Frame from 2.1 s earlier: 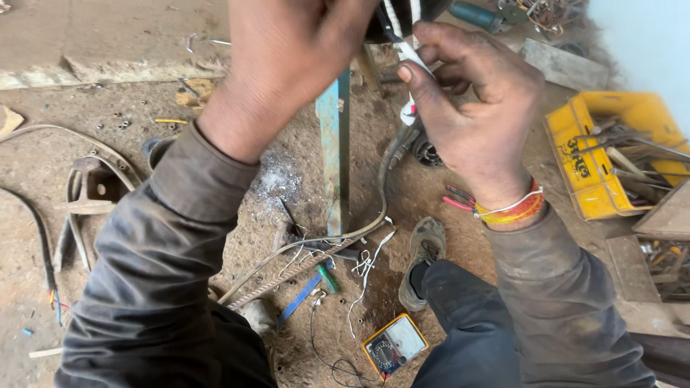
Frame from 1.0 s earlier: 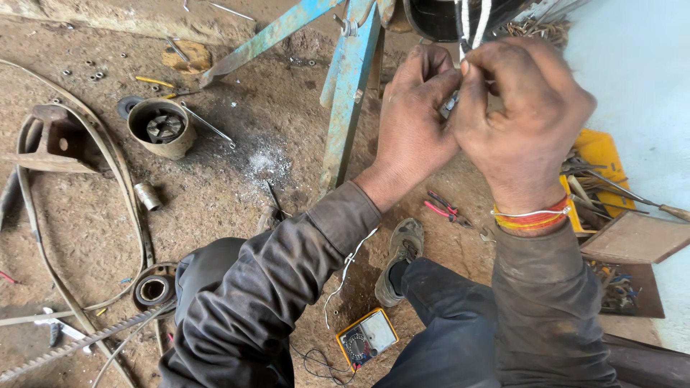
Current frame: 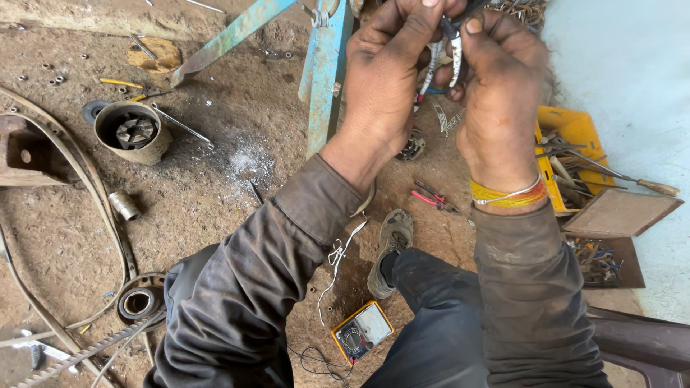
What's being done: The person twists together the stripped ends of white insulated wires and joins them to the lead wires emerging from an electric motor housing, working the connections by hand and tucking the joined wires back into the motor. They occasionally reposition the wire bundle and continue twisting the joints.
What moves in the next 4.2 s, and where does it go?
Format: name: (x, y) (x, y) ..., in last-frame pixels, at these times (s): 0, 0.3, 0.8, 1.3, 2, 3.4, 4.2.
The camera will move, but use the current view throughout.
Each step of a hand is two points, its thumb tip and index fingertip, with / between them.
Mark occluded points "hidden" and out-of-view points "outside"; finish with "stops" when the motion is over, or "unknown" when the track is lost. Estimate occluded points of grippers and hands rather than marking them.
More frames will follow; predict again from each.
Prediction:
white-taped wire bundle on cable: (445, 54) (445, 55) (447, 57) (450, 53) (419, 61) (447, 42) (449, 50)
left hand: outside/(450, 19) (427, 9)/(452, 14) (439, 72)/(446, 10) (439, 72)/(462, 30) (414, 72)/(403, 76) outside/(467, 24) (452, 65)/(456, 31)
right hand: (473, 22)/(459, 30) (460, 24)/(448, 25) (466, 40)/(457, 37) (453, 42)/(448, 41) (418, 46)/(429, 2) (475, 28)/(457, 24) (447, 21)/(446, 10)

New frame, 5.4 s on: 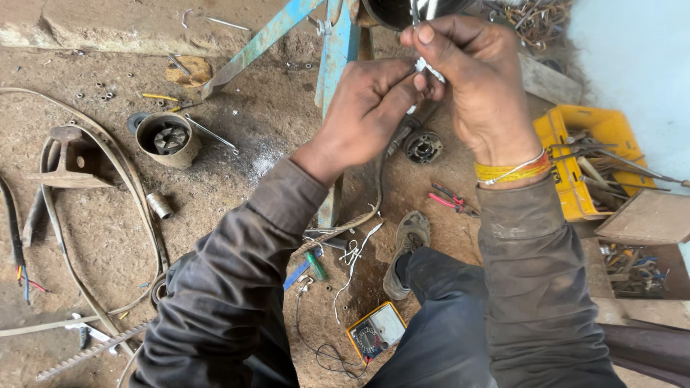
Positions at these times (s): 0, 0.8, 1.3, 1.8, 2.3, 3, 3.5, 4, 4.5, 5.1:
white-taped wire bundle on cable: (425, 65) (428, 64) (453, 55) (428, 53) (446, 42) (438, 15) (433, 23) (416, 49) (414, 42) (431, 49)
strip of white tape: hidden hidden hidden hidden hidden (443, 12) (436, 29) (409, 59) (416, 46) (428, 44)
right hand: (424, 33)/(411, 37) (431, 63)/(430, 67) (447, 42)/(454, 55) outside/(460, 29) (474, 18)/(496, 3) (465, 30)/(493, 36) (455, 35)/(475, 21) (431, 55)/(446, 19) (409, 64)/(435, 34) (424, 62)/(455, 64)

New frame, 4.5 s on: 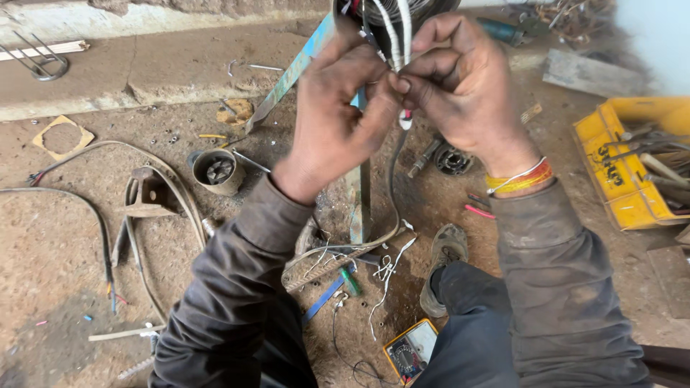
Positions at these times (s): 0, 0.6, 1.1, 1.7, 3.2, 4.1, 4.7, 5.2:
white-taped wire bundle on cable: (397, 65) (416, 68) (409, 50) (400, 75) (414, 81) (408, 73) (416, 69) (423, 76)
strip of white tape: (394, 69) (414, 64) (383, 82) (399, 85) (436, 44) (404, 84) (402, 66) (406, 20)
left hand: (388, 78)/(368, 95) (406, 38)/(413, 31) outside (398, 99)/(389, 107) (418, 45)/(415, 31) (394, 97)/(383, 102) (411, 27)/(398, 36) (420, 11)/(413, 3)
right hand: (401, 84)/(419, 54) (411, 81)/(438, 78) (412, 69)/(413, 62) (405, 86)/(413, 50) (415, 90)/(411, 84) (419, 86)/(407, 76) (407, 93)/(414, 92) (417, 87)/(420, 77)

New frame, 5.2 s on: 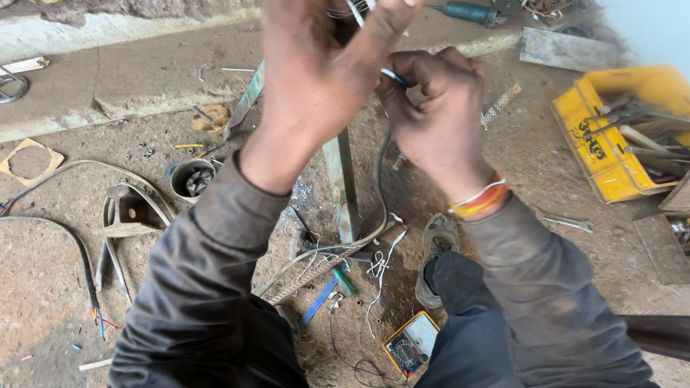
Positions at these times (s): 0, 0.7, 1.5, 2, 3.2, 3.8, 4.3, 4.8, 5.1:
white-taped wire bundle on cable: (388, 71) (373, 65) (365, 70) (394, 74) (378, 71) (362, 75) (362, 87) (373, 76) (382, 72)
strip of white tape: (361, 13) (370, 84) (355, 38) (457, 41) (370, 34) (330, 70) (322, 110) (368, 41) (367, 64)
left hand: (374, 2)/outside (358, 98)/(351, 108) (355, 61)/(356, 78) (414, 70)/(423, 17) (358, 27)/outside (341, 95)/(343, 74) (327, 127)/(332, 141) outside outside
right hand: (385, 82)/(387, 71) (392, 80)/(375, 65) (366, 91)/(368, 90) (398, 71)/(390, 78) (368, 93)/(370, 99) (359, 96)/(350, 106) (375, 97)/(376, 88) (369, 106)/(382, 72) (371, 83)/(374, 75)

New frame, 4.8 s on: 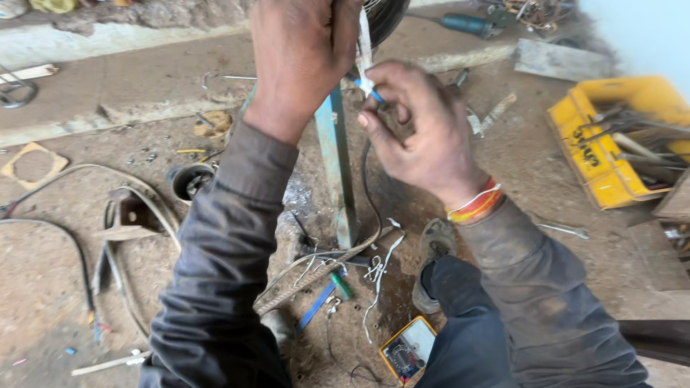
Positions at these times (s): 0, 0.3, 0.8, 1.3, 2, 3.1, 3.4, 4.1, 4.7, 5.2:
white-taped wire bundle on cable: (369, 84) (377, 80) (363, 90) (351, 104) (358, 88) (366, 83) stops
strip of white tape: (364, 52) (364, 73) (362, 108) (348, 125) (347, 85) (332, 96) (311, 88) hidden hidden hidden
left hand: outside/(348, 3) outside/(364, 0) (376, 132)/(355, 87) (336, 132)/(340, 142) (307, 87)/(321, 114) (350, 121)/(338, 74) (335, 104)/(315, 95) (368, 118)/(363, 57) (375, 103)/(369, 93) (376, 101)/(366, 95)
right hand: (365, 113)/(378, 81) (367, 91)/(370, 83) (385, 83)/(368, 96) (364, 119)/(349, 107) (358, 110)/(358, 96) (378, 75)/(372, 78) (381, 97)/(395, 77) (370, 96)/(366, 96) (386, 109)/(392, 81) (387, 108)/(390, 95)

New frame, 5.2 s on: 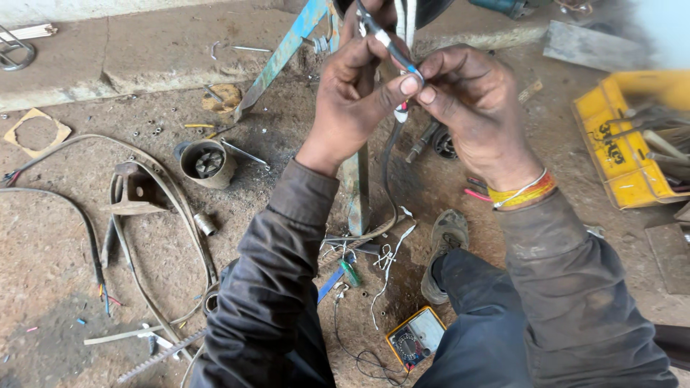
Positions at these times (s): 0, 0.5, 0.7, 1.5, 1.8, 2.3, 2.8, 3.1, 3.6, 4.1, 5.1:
white-taped wire bundle on cable: (405, 60) (413, 62) (412, 63) (430, 51) (460, 22) (458, 25) (424, 23) (437, 7) (439, 5) (437, 33) (453, 30)
left hand: (413, 83)/(401, 76) (412, 77)/(414, 74) (407, 76)/(409, 72) (404, 46)/(408, 26) (384, 29)/(382, 54) (368, 23)/outside (382, 8)/outside (389, 22)/outside outside outside outside
right hand: (423, 91)/(428, 77) (425, 83)/(429, 76) (426, 83)/(431, 80) (455, 71)/(455, 62) (478, 18)/(478, 5) (504, 16)/(491, 22) (446, 10)/(425, 39) (428, 31)/(431, 15) (441, 31)/(434, 7) (496, 3)/(462, 36) outside/(468, 48)

